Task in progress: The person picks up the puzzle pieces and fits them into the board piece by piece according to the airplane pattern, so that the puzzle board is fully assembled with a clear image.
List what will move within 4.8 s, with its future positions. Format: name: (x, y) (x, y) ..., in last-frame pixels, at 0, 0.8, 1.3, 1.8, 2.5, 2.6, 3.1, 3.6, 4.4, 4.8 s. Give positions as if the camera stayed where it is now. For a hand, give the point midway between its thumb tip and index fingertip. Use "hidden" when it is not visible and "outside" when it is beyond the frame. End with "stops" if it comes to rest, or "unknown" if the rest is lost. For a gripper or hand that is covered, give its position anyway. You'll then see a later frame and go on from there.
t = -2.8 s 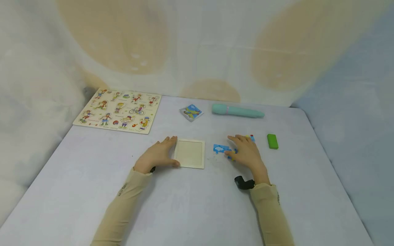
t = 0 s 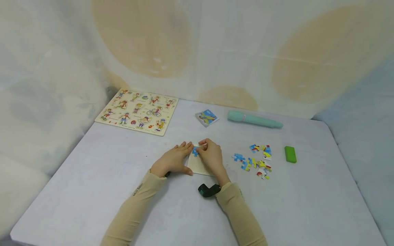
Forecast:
blue sky edge puzzle piece: (239, 158) (239, 158) (239, 158) (239, 158) (239, 158) (239, 158) (239, 153) (233, 145) (203, 151) (203, 150)
right hand: (199, 146) (200, 144) (220, 141) (242, 142) (242, 153) (241, 155) (241, 155) (236, 146) (210, 149) (209, 149)

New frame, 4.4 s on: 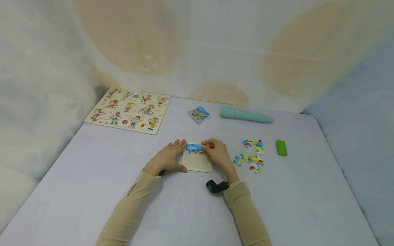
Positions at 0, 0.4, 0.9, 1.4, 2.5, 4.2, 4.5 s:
blue and red airplane tail puzzle piece: (247, 143) (247, 143) (247, 143) (247, 143) (248, 143) (239, 142) (228, 143)
right hand: (203, 145) (203, 145) (203, 146) (201, 144) (248, 140) (241, 139) (231, 140)

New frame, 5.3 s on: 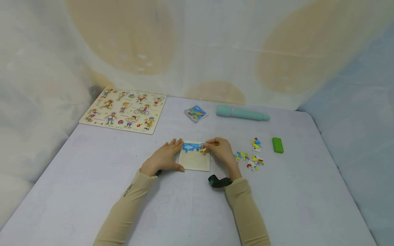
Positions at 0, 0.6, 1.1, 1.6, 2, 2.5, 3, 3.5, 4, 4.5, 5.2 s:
blue puzzle piece with yellow patch: (257, 142) (257, 142) (257, 142) (257, 142) (258, 142) (251, 141) (251, 140) (239, 140) (217, 141) (205, 148) (201, 154)
white and yellow wingtip puzzle piece: (257, 148) (257, 148) (257, 148) (256, 147) (255, 146) (247, 143) (245, 141) (238, 144) (234, 143) (230, 143) (230, 143)
right hand: (206, 144) (205, 145) (219, 137) (246, 136) (256, 142) (251, 141) (249, 139) (241, 142) (220, 141) (208, 146) (204, 153)

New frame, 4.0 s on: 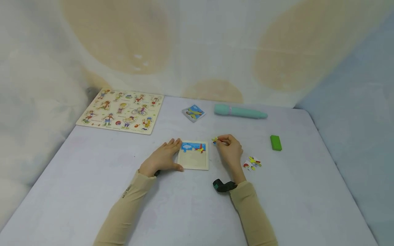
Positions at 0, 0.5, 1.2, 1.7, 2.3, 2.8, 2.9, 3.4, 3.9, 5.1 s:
blue puzzle piece with yellow patch: (215, 140) (203, 147) (199, 153) (199, 153) (199, 154) stops
right hand: (218, 140) (207, 145) (203, 153) (202, 152) (202, 150) (203, 150) (202, 150) (205, 146) (227, 138) (230, 143)

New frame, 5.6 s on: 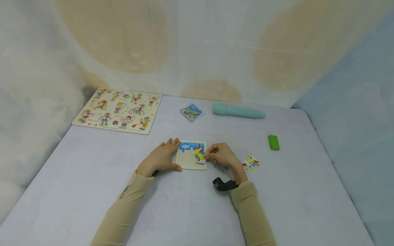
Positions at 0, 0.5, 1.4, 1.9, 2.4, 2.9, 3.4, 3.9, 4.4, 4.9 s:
yellow airplane body puzzle piece: (228, 154) (228, 154) (228, 154) (228, 154) (228, 154) (228, 154) (228, 154) (233, 149) (230, 149) (213, 150)
right hand: (206, 156) (204, 159) (203, 160) (203, 159) (218, 149) (231, 149) (228, 154) (230, 149) (228, 146) (216, 148)

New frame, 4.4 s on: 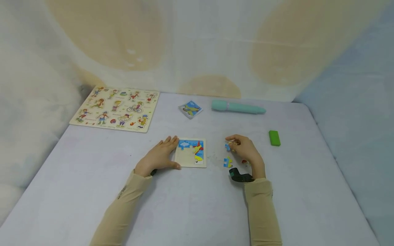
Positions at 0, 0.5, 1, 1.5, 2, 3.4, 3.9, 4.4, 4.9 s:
yellow airplane body puzzle piece: (229, 146) (213, 147) (194, 153) (191, 154) stops
blue and yellow edge puzzle piece: (228, 163) (228, 163) (228, 163) (228, 163) (228, 163) (228, 163) (228, 163) (230, 160) (223, 150)
right hand: (228, 143) (215, 145) (196, 147) (193, 149) (194, 148) (228, 147) (230, 161) (232, 160) (226, 150)

